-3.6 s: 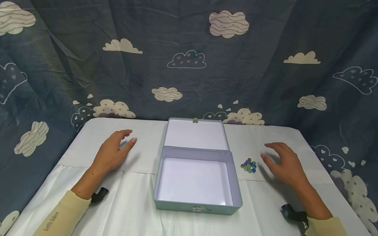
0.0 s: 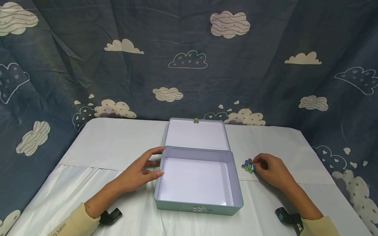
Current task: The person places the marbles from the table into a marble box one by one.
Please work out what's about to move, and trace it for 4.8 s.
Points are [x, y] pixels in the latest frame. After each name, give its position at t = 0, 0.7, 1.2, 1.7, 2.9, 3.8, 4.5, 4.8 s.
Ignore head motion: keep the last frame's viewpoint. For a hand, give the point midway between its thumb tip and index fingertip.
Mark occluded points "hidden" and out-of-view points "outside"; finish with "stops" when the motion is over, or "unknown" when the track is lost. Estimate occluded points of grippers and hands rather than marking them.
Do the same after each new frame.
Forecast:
light blue marble: hidden [257, 162] [258, 162] [248, 164] [176, 173] stops
right hand: [259, 164] [261, 163] [261, 162] [251, 164] [240, 173] [241, 168] [241, 171] [240, 171]

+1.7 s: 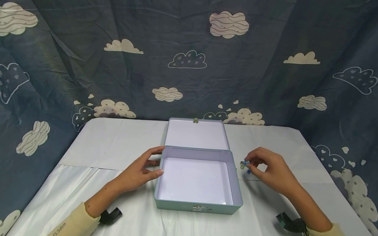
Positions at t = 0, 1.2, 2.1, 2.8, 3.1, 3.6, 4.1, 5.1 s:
light blue marble: [247, 163] [176, 171] stops
right hand: [251, 163] [240, 172] [241, 167] [240, 171] [240, 170] [242, 168] [245, 166] [240, 168]

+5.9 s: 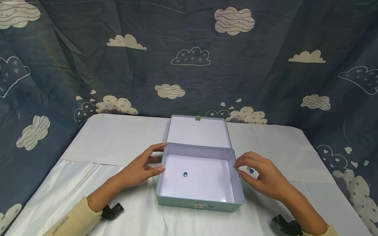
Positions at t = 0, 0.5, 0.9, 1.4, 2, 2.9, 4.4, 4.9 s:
green marble: [237, 169] [198, 174] stops
dark blue marble: [252, 170] [252, 170] [252, 170] [252, 170] [250, 169] [249, 169] [239, 170] [169, 190]
right hand: [242, 169] [242, 168] [247, 165] [255, 162] [254, 171] [255, 170] [244, 171] [243, 171]

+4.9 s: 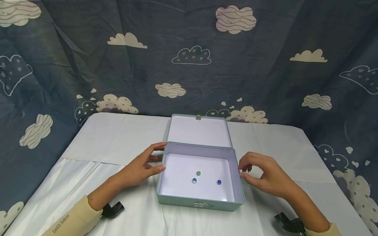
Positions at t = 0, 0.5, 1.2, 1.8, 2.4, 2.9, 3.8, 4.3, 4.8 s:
pale green marble: [249, 167] [249, 167] [249, 167] [249, 167] [248, 167] [248, 166] [241, 171] [236, 172] [197, 171]
right hand: [244, 171] [247, 168] [254, 165] [254, 167] [252, 170] [252, 169] [246, 171] [243, 172] [247, 167]

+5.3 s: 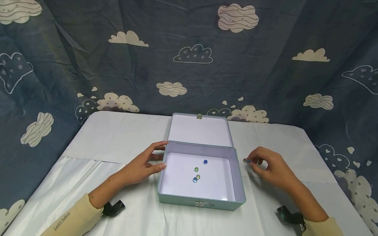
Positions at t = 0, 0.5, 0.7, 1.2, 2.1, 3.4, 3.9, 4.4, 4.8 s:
yellow-green marble: hidden [253, 164] [253, 164] [251, 164] [250, 163] [241, 166] [240, 167] [193, 181] [193, 181]
right hand: [254, 162] [257, 161] [258, 162] [257, 165] [256, 164] [246, 166] [245, 167] [246, 165] [251, 163]

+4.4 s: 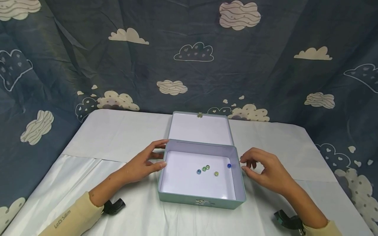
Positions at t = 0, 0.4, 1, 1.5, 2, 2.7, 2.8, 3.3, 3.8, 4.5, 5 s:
dark green marble: hidden hidden hidden [256, 162] [257, 161] [255, 161] [255, 160] [251, 159] [245, 163] [240, 168] [210, 172]
right hand: [247, 164] [251, 162] [257, 159] [262, 160] [262, 161] [260, 160] [259, 160] [255, 160] [250, 163] [245, 168] [245, 167]

